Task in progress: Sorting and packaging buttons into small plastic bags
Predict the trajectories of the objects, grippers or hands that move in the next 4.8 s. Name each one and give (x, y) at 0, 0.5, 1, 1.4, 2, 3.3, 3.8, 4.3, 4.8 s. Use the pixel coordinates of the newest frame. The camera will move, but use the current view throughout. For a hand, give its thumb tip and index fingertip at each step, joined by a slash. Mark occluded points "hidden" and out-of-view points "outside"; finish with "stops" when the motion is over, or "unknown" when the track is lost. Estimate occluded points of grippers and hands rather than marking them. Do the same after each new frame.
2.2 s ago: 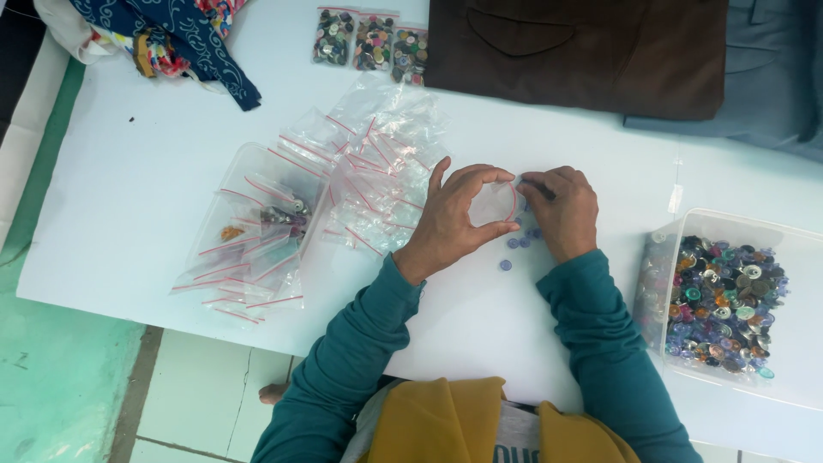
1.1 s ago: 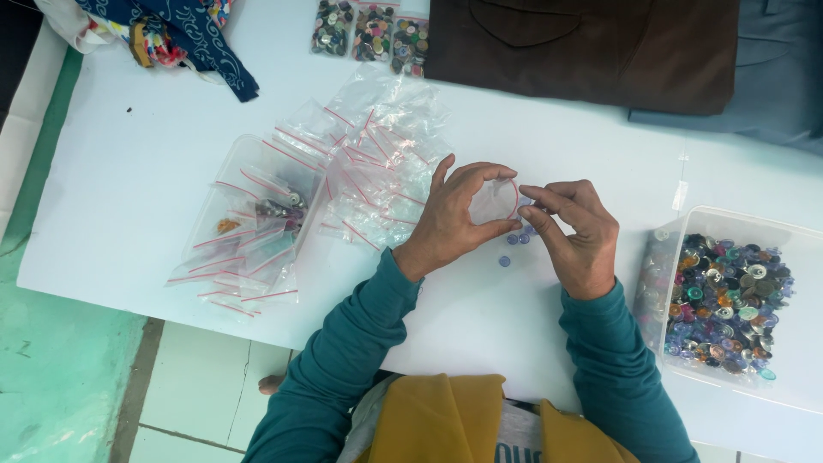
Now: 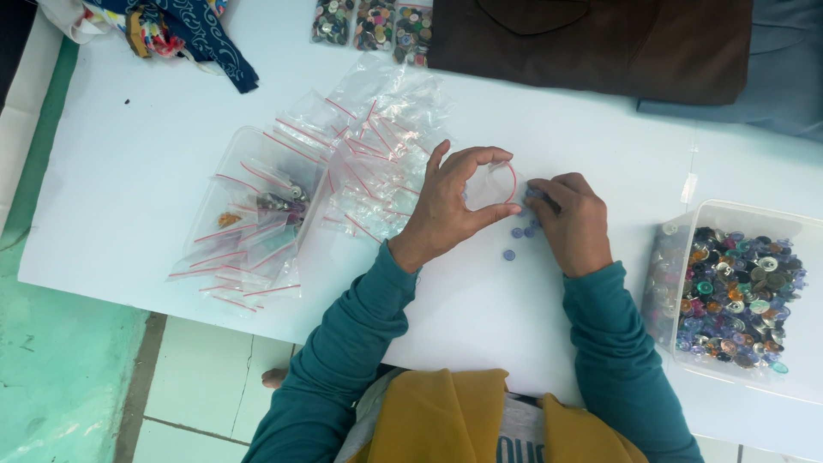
small purple button: (517, 233) (517, 233) (517, 233) (517, 233) (517, 233) (517, 233) (517, 233) (518, 233) (537, 212)
small purple button: (529, 231) (529, 231) (529, 231) (529, 231) (529, 231) (529, 231) (529, 231) (527, 233) (542, 212)
small purple button: (538, 223) (538, 223) (538, 223) (539, 222) (540, 222) (539, 204) hidden hidden hidden
small purple button: (531, 194) (547, 183) (532, 195) (523, 209) hidden hidden hidden hidden hidden
left hand: (518, 211)/(507, 159) (522, 217)/(513, 165) (524, 217)/(516, 164) (526, 222)/(519, 170) (520, 215)/(512, 164) (524, 220)/(517, 168) stops
right hand: (532, 198)/(536, 184) (547, 187)/(549, 171) (534, 201)/(531, 180) (532, 202)/(532, 181) (545, 217)/(544, 199) (534, 209)/(532, 192) (533, 202)/(533, 185) (524, 241)/(515, 225) (538, 218)/(535, 204)

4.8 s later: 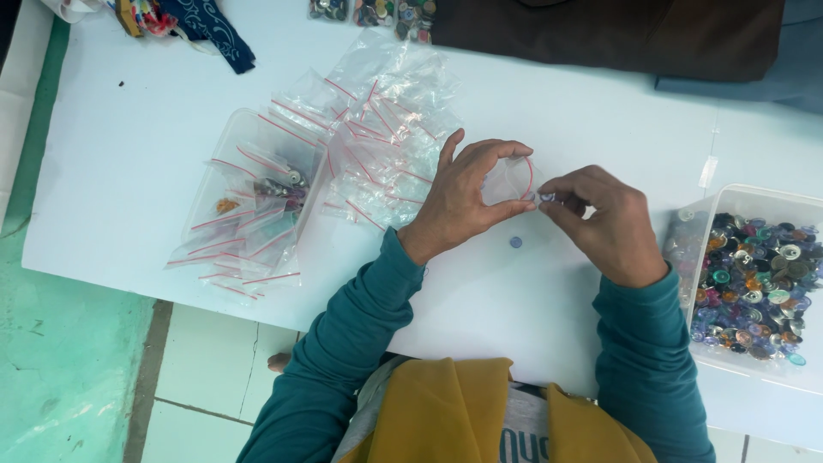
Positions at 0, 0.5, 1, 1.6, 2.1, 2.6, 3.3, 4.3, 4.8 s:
small clear zip bag with red seal: (507, 180) (509, 182) (508, 182) (506, 180) (507, 178) (509, 183) (513, 187) (523, 190) (531, 189)
small purple button: (516, 242) (516, 242) (516, 242) (516, 242) (524, 226) (532, 209) (544, 199) hidden hidden
small purple button: (547, 198) (547, 194) (529, 194) hidden hidden hidden hidden hidden hidden
left hand: (533, 207)/(527, 151) (535, 208)/(529, 152) (535, 209)/(529, 153) (533, 208)/(525, 151) (532, 207)/(521, 150) (537, 211)/(527, 155) (540, 215)/(534, 157) (545, 216)/(551, 161) (520, 175)/(545, 145)
right hand: (547, 204)/(545, 189) (544, 197)/(544, 185) (541, 196)/(539, 181) (555, 179)/(553, 164) (478, 275)/(474, 268) (533, 217)/(533, 203) (538, 203)/(544, 189) (579, 181)/(582, 163) (529, 200)/(532, 190)

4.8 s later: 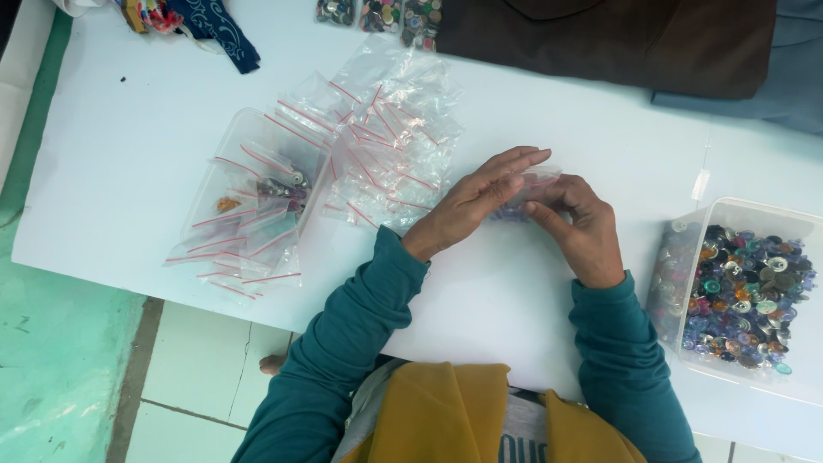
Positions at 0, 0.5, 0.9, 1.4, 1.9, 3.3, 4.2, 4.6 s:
small clear zip bag with red seal: (530, 194) (557, 186) (567, 187) (550, 181) (546, 179) (540, 174) (545, 174) (547, 183)
left hand: (520, 180)/(545, 152) (529, 211)/(539, 163) (529, 195)/(528, 185) (525, 197)/(520, 202) (529, 197)/(524, 202) (533, 194)/(522, 200) (538, 202)/(536, 201) (543, 216)/(537, 213)
right hand: (527, 205)/(531, 196) (530, 196)/(535, 193) (533, 192)/(538, 187) (545, 186)/(542, 198) (553, 187)/(551, 208) (545, 191)/(546, 197) (549, 191)/(552, 187) (543, 196)/(545, 192)

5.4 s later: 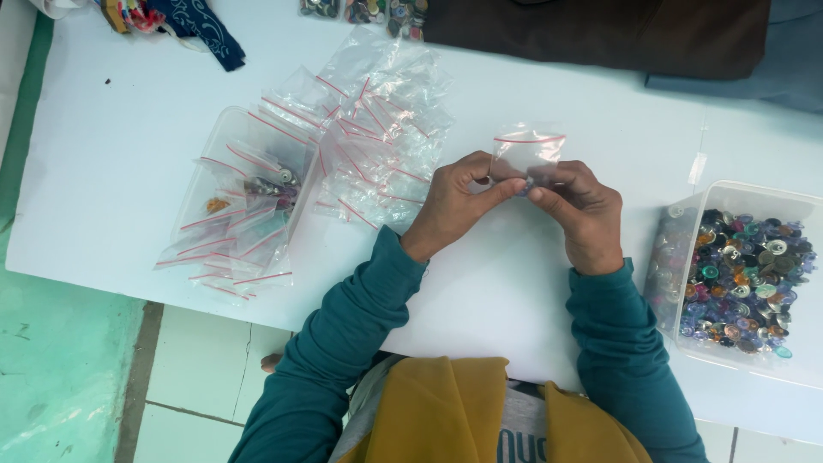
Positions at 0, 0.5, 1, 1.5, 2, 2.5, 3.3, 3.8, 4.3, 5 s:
small clear zip bag with red seal: (529, 159) (533, 158) (537, 165) (548, 174) (541, 178) (535, 179) (539, 175) (538, 179) (542, 189) (547, 194)
left hand: (523, 186)/(520, 183) (529, 192)/(528, 186) (524, 182)/(522, 177) (530, 194)/(528, 190) (530, 194)/(521, 193) (523, 189)/(519, 186) (511, 172)/(514, 164) (514, 175)/(515, 170) (528, 191)/(531, 186) (522, 185)/(524, 179)
right hand: (528, 190)/(534, 177) (534, 185)/(540, 178) (556, 177)/(558, 173) (559, 175)/(562, 177) (553, 180)/(559, 179) (558, 177)/(561, 173) (567, 172)/(570, 168) (568, 172)/(568, 171) (550, 184)/(558, 181) (507, 206)/(517, 199)

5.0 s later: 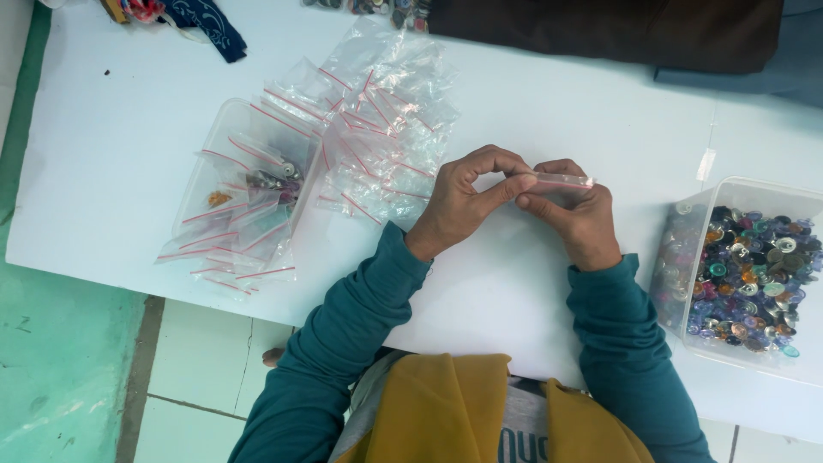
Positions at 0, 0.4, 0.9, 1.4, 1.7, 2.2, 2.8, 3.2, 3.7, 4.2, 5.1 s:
small clear zip bag with red seal: (554, 189) (550, 187) (545, 184) (538, 182) (532, 181) (531, 180) (528, 185) (529, 185) (490, 203) (396, 254) (170, 181)
left hand: (529, 180)/(531, 173) (524, 174)/(525, 168) (534, 186)/(535, 183) (526, 181)/(523, 184) (524, 177)/(521, 175) (525, 184)/(514, 181) (526, 185)/(524, 177) (529, 196)/(523, 183) (458, 228)/(458, 219) (357, 289)/(362, 278) (194, 226)/(198, 213)
right hand: (513, 201)/(523, 194) (501, 202)/(510, 195) (499, 201)/(505, 195) (506, 204)/(512, 198) (517, 199)/(522, 199) (551, 179)/(552, 177) (546, 182)/(557, 185) (537, 190)/(551, 189) (494, 218)/(503, 216) (405, 268)/(407, 262) (140, 180)/(156, 175)

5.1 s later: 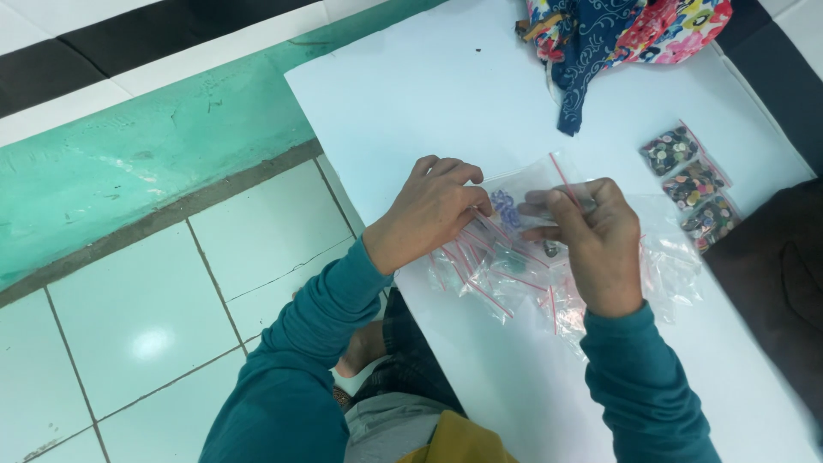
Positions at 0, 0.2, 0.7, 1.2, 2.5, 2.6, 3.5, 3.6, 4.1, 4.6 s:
small clear zip bag with red seal: (535, 197) (529, 180) (505, 199) (515, 194) stops
left hand: (471, 214)/(483, 210) (462, 205)/(476, 202) (466, 211)/(481, 204) (505, 220)/(543, 213) outside outside outside outside outside outside
right hand: (551, 193)/(553, 196) (543, 181)/(547, 185) (508, 209)/(519, 202) (637, 260)/(645, 222) outside outside outside outside outside outside

